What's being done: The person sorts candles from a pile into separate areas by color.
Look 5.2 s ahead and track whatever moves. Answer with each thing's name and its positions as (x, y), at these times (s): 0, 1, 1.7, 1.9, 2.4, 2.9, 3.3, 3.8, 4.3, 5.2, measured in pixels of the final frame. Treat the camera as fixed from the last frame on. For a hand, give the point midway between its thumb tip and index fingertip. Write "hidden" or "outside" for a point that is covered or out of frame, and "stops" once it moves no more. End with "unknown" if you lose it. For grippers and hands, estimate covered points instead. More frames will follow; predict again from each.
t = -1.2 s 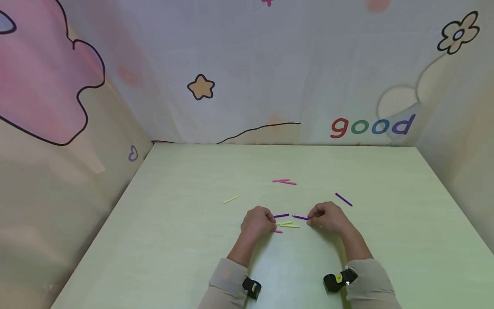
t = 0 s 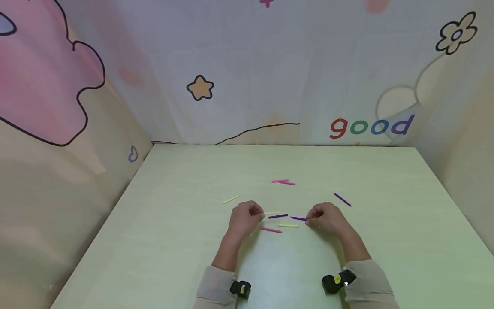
yellow candle: (272, 213) (248, 204) (230, 201) (228, 202) stops
left hand: (264, 211) (243, 203) (227, 200) (226, 201) (226, 202) (225, 203) (225, 201) (228, 202) (240, 200) (258, 205)

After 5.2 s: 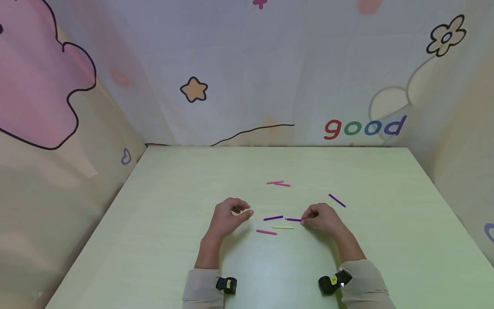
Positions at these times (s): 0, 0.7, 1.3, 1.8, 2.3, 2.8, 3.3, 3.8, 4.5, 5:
purple candle: (296, 220) (296, 220) (296, 219) (296, 219) (297, 220) (296, 220) (296, 219) (303, 212) (317, 210) (330, 206)
left hand: (253, 207) (269, 218) (278, 222) stops
right hand: (302, 217) (303, 216) (303, 216) (303, 216) (303, 217) (303, 217) (304, 217) (309, 211) (323, 210) (335, 208)

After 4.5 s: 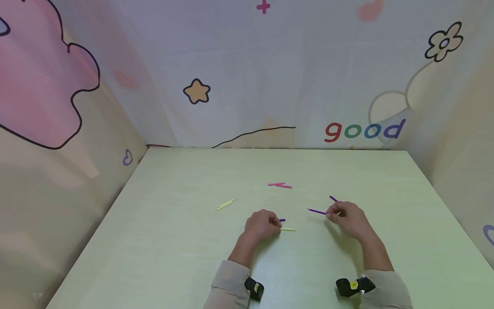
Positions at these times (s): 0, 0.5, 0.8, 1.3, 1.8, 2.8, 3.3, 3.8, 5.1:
purple candle: (318, 211) (331, 208) (337, 208) (342, 208) stops
right hand: (324, 212) (336, 209) (342, 209) (346, 208) (347, 208) (343, 208) (339, 207) (324, 209) (289, 211)

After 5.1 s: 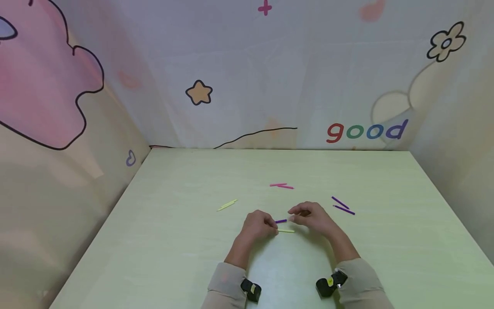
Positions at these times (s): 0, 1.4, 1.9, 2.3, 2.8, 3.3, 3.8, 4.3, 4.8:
yellow candle: (285, 231) (284, 231) (285, 231) (285, 231) (282, 230) (276, 226) (267, 223) (259, 216) (247, 208)
left hand: (277, 225) (277, 225) (277, 225) (277, 225) (275, 224) (268, 220) (260, 218) (252, 213) (242, 207)

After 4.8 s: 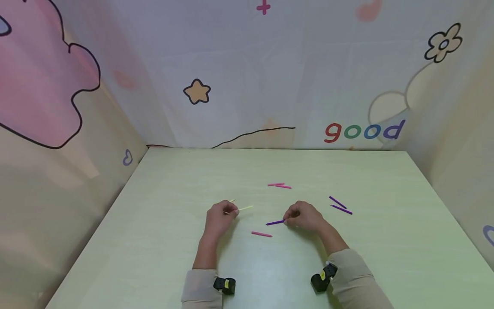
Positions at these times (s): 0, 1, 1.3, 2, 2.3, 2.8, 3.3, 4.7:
yellow candle: (245, 208) (229, 205) (226, 208) stops
left hand: (240, 207) (225, 204) (223, 205) (221, 207) (221, 207) (225, 207) (231, 214) (256, 224)

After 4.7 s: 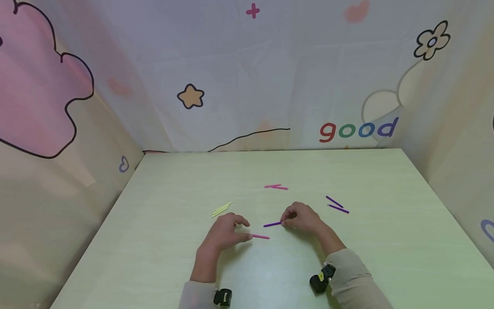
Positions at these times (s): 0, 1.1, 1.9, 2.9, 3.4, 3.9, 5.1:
purple candle: (272, 224) (272, 224) (273, 222) (284, 220) (297, 216) (314, 212) (344, 212)
right hand: (282, 217) (283, 217) (283, 216) (294, 214) (307, 213) (321, 210) (350, 213)

